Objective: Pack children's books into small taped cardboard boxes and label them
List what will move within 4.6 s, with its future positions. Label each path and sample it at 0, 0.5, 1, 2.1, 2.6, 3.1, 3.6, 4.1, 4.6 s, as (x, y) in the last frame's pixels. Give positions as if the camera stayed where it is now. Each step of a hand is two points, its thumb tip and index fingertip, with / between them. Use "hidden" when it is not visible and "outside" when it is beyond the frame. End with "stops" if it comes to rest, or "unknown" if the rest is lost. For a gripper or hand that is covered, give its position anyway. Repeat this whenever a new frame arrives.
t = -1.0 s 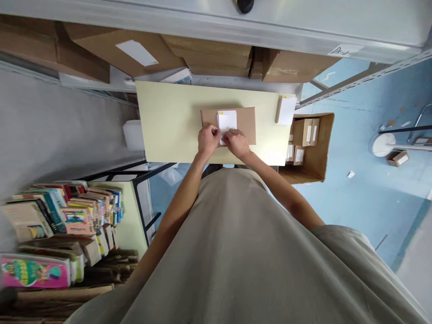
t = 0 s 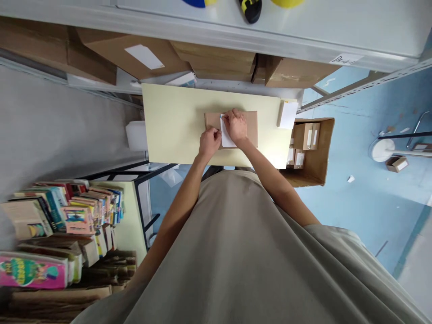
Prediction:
small taped cardboard box: (232, 130) (232, 130) (232, 130) (229, 136) (225, 145) (268, 143) (316, 167) (315, 142) (308, 138)
white shipping label: (228, 131) (230, 128) (231, 127) (228, 119) hidden hidden hidden hidden hidden
left hand: (219, 132)/(220, 136) (219, 132)/(219, 137) (220, 132)/(221, 138) (206, 145)/(208, 137) (202, 145)/(202, 139) (248, 142)/(241, 137) (305, 155)/(311, 150) (314, 142)/(314, 131) (282, 151)/(279, 147)
right hand: (223, 115)/(223, 116) (227, 130)/(225, 120) (228, 145)/(221, 136) unknown

